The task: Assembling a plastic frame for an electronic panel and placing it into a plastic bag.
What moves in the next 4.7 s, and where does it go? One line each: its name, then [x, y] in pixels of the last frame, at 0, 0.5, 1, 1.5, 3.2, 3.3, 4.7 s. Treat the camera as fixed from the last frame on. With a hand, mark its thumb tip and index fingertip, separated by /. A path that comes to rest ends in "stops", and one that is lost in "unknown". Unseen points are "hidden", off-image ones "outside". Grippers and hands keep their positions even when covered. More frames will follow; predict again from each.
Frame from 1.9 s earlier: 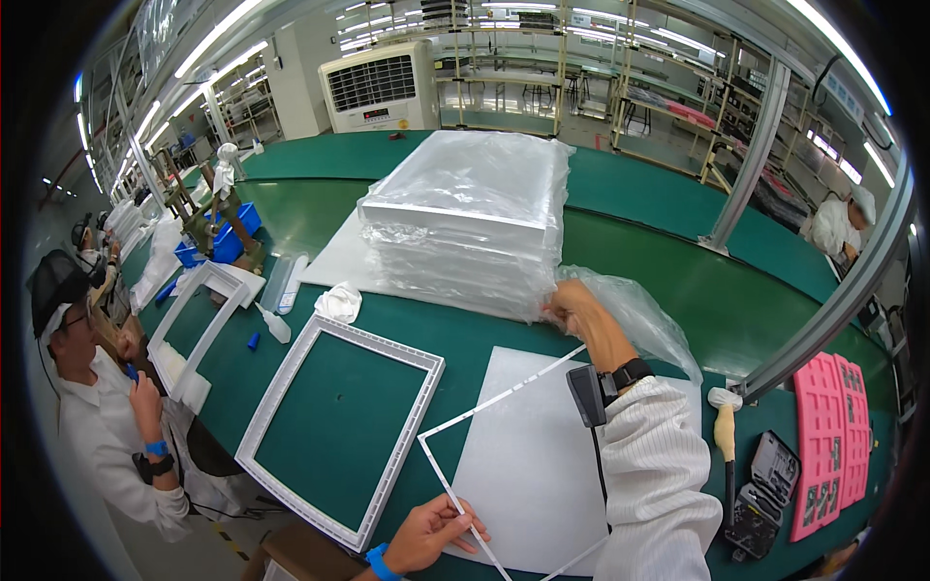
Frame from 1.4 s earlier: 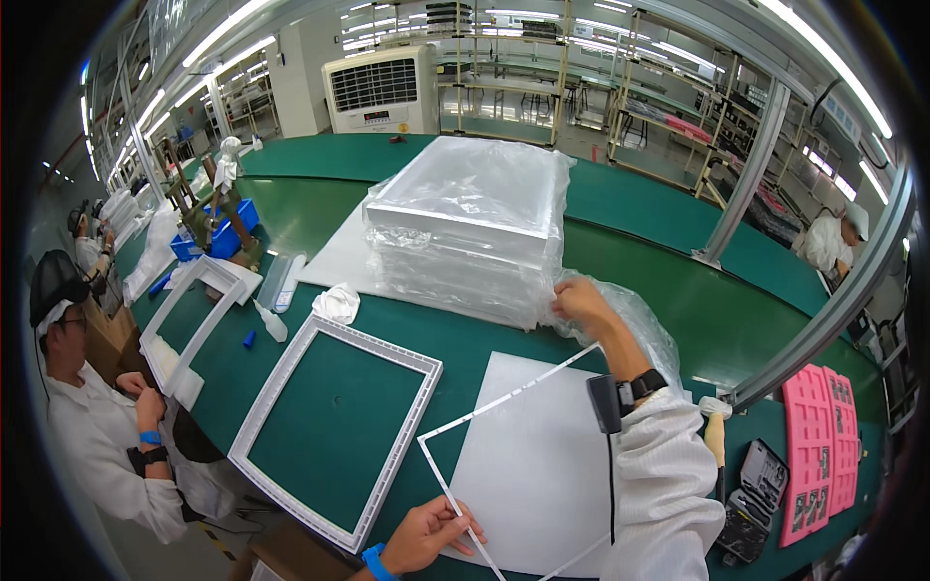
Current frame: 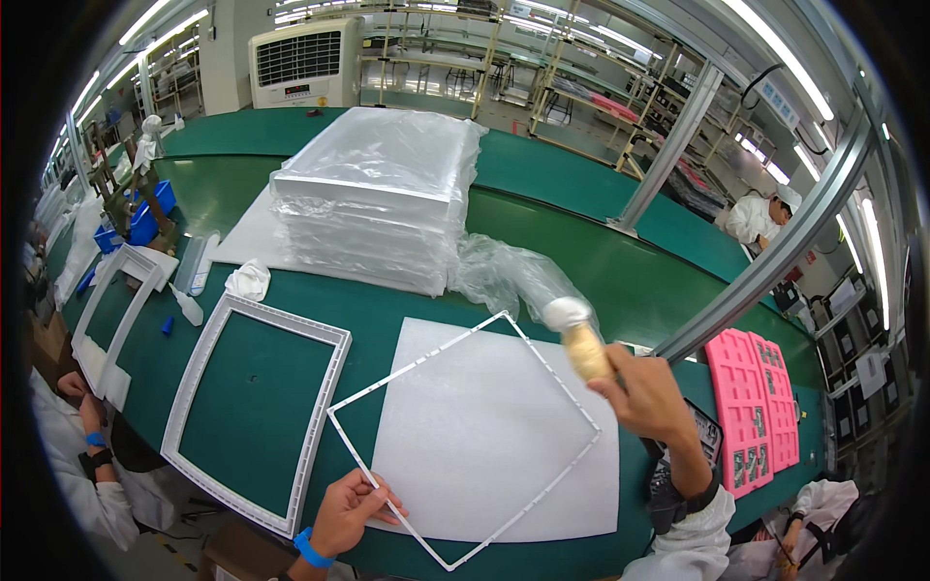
thin silver rectangular trim: [468, 433] [467, 440] [403, 403] [353, 429] [241, 318] [260, 319] [483, 445]
white plastic panel frame: [259, 407] [259, 407] [259, 407] [259, 407] [483, 447] stops
cloth-wrapped mallet: [587, 356] [577, 312] [588, 315] stops
left hand: [382, 487]/[388, 491] [384, 495]/[391, 498] [330, 489]/[340, 491] [309, 495]/[322, 495] [182, 489]/[180, 480] [192, 488]/[190, 478] [367, 415]/[378, 410]
right hand: [593, 374]/[613, 361] [585, 323]/[596, 315] [574, 380]/[578, 352] [668, 322]/[616, 317] [493, 547]/[490, 533] [488, 545]/[486, 532] [605, 453]/[604, 465]

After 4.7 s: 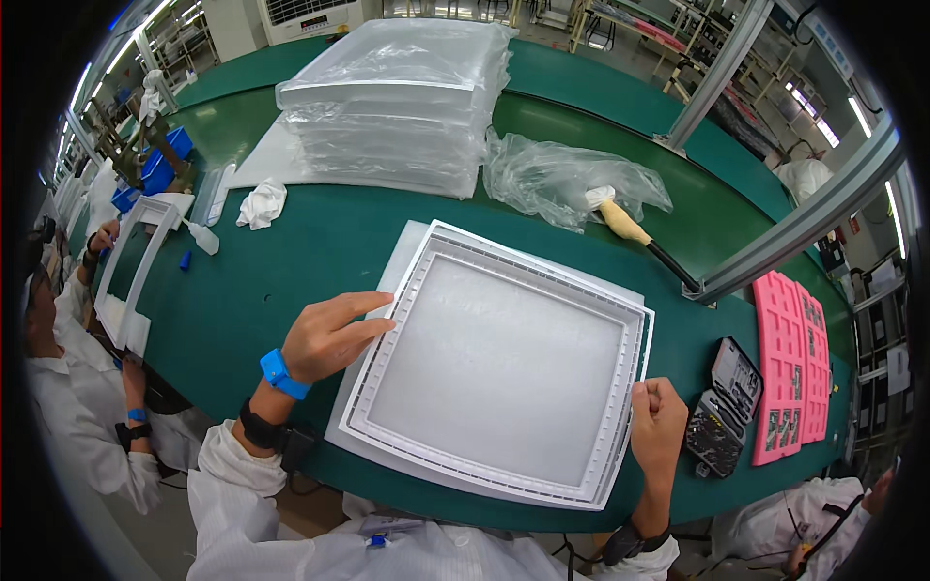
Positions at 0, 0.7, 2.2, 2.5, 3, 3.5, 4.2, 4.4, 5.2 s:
thin silver rectangular trim: [506, 363] [499, 366] [493, 377] [491, 389] stops
white plastic panel frame: [503, 372] [498, 370] [493, 380] [491, 392] stops
white foam sheet: [494, 363] [494, 363] [489, 366] [490, 387] stops
left hand: [379, 328]/[389, 321] [370, 333]/[378, 331] [380, 290]/[393, 259] [367, 326]/[382, 290] [363, 320]/[378, 284] [397, 265]/[409, 250] [508, 289]/[498, 290] stops
right hand: [640, 385]/[638, 398] [633, 384]/[639, 385] [619, 389]/[628, 383] [623, 399]/[632, 392] [622, 386]/[631, 382] [623, 375]/[638, 360] [530, 293]/[538, 297] stops

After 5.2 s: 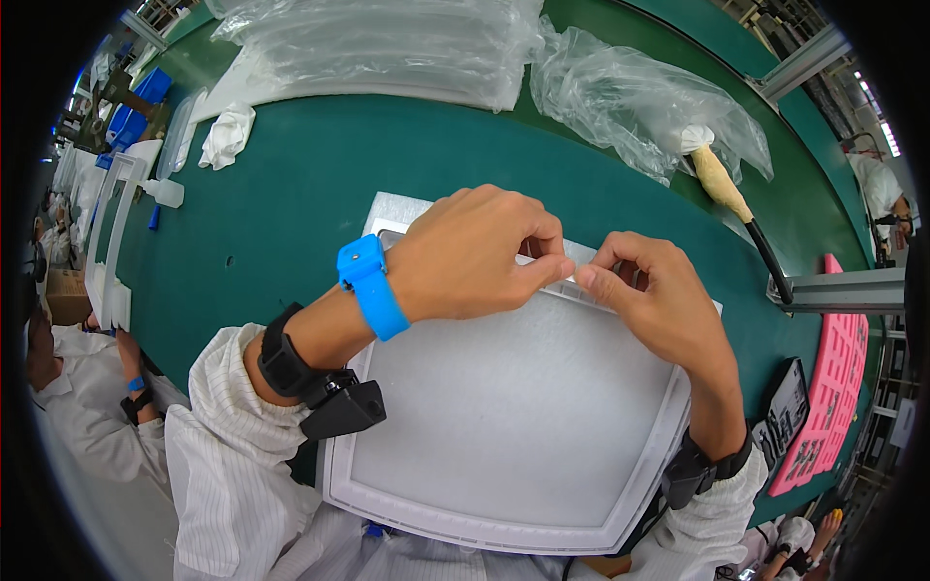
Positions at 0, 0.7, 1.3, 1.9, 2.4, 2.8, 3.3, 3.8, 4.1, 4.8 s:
left hand: [556, 270]/[538, 264] [555, 269]/[536, 262] [555, 271]/[534, 266] [557, 266]/[539, 261] [551, 259]/[537, 253] [545, 258]/[531, 252] [553, 263]/[532, 254] [544, 258]/[531, 256] [549, 261]/[534, 256] [540, 258]/[498, 250]
right hand: [582, 279]/[603, 286] [584, 279]/[606, 287] [581, 276]/[610, 286] [585, 273]/[610, 283] [575, 269]/[605, 284] [580, 265]/[605, 281] [582, 268]/[606, 283] [577, 269]/[601, 279] [581, 266]/[605, 278] [582, 272]/[621, 293]

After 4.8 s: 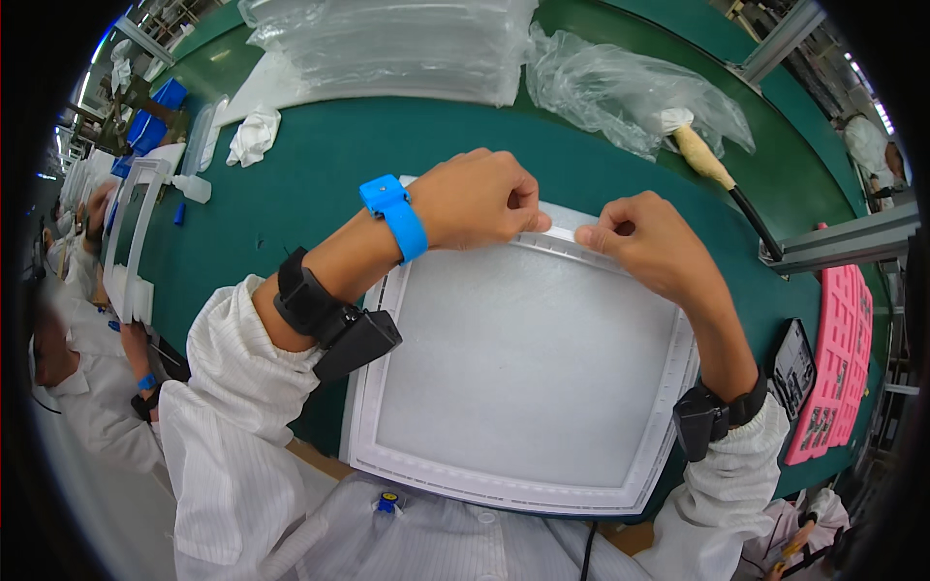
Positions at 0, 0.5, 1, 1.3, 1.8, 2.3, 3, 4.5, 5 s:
thin silver rectangular trim: [523, 357] [533, 364] [542, 348] [531, 376] [523, 380] [526, 386] [524, 387] [543, 361] [521, 379]
white plastic panel frame: [523, 360] [533, 366] [542, 352] [531, 377] [523, 382] [526, 388] [524, 389] [543, 363] [521, 381]
left hand: [542, 227]/[505, 223] [561, 245]/[554, 229] [486, 215]/[461, 206] [414, 335]/[387, 329] [517, 207]/[496, 197] [577, 230]/[548, 225] [573, 230]/[542, 227] [508, 200]/[511, 187] [378, 352]/[360, 339]
right hand: [580, 237]/[617, 256] [680, 369]/[705, 362] [691, 277]/[712, 266] [620, 253]/[625, 231] [598, 240]/[608, 243] [599, 239]/[611, 251] [593, 241]/[613, 255] [661, 359]/[687, 356] [640, 274]/[639, 258]

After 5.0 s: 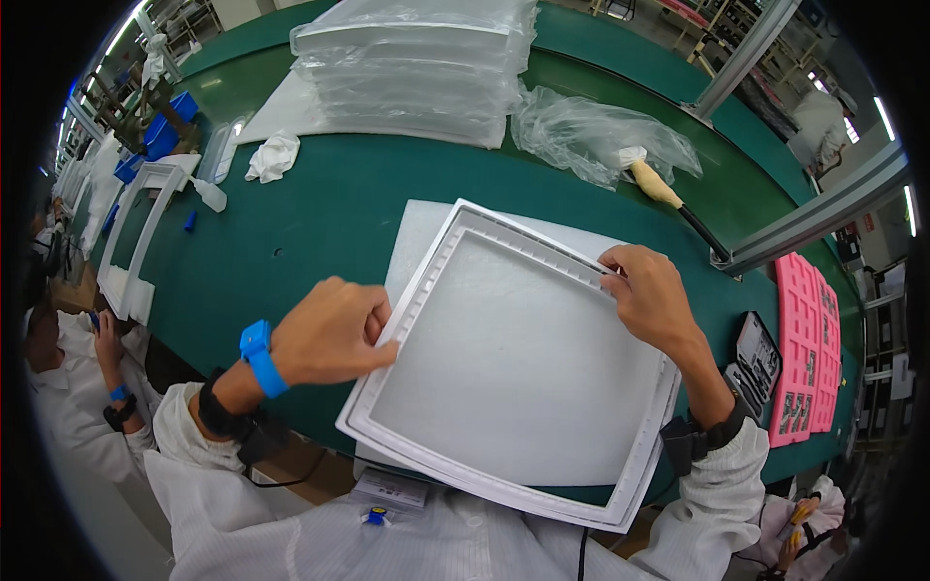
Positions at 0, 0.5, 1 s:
left hand: [392, 342]/[376, 332] [483, 253]/[455, 255] [547, 272]/[527, 273]
right hand: [610, 279]/[607, 267] [568, 276]/[575, 276] [565, 278]/[582, 291]

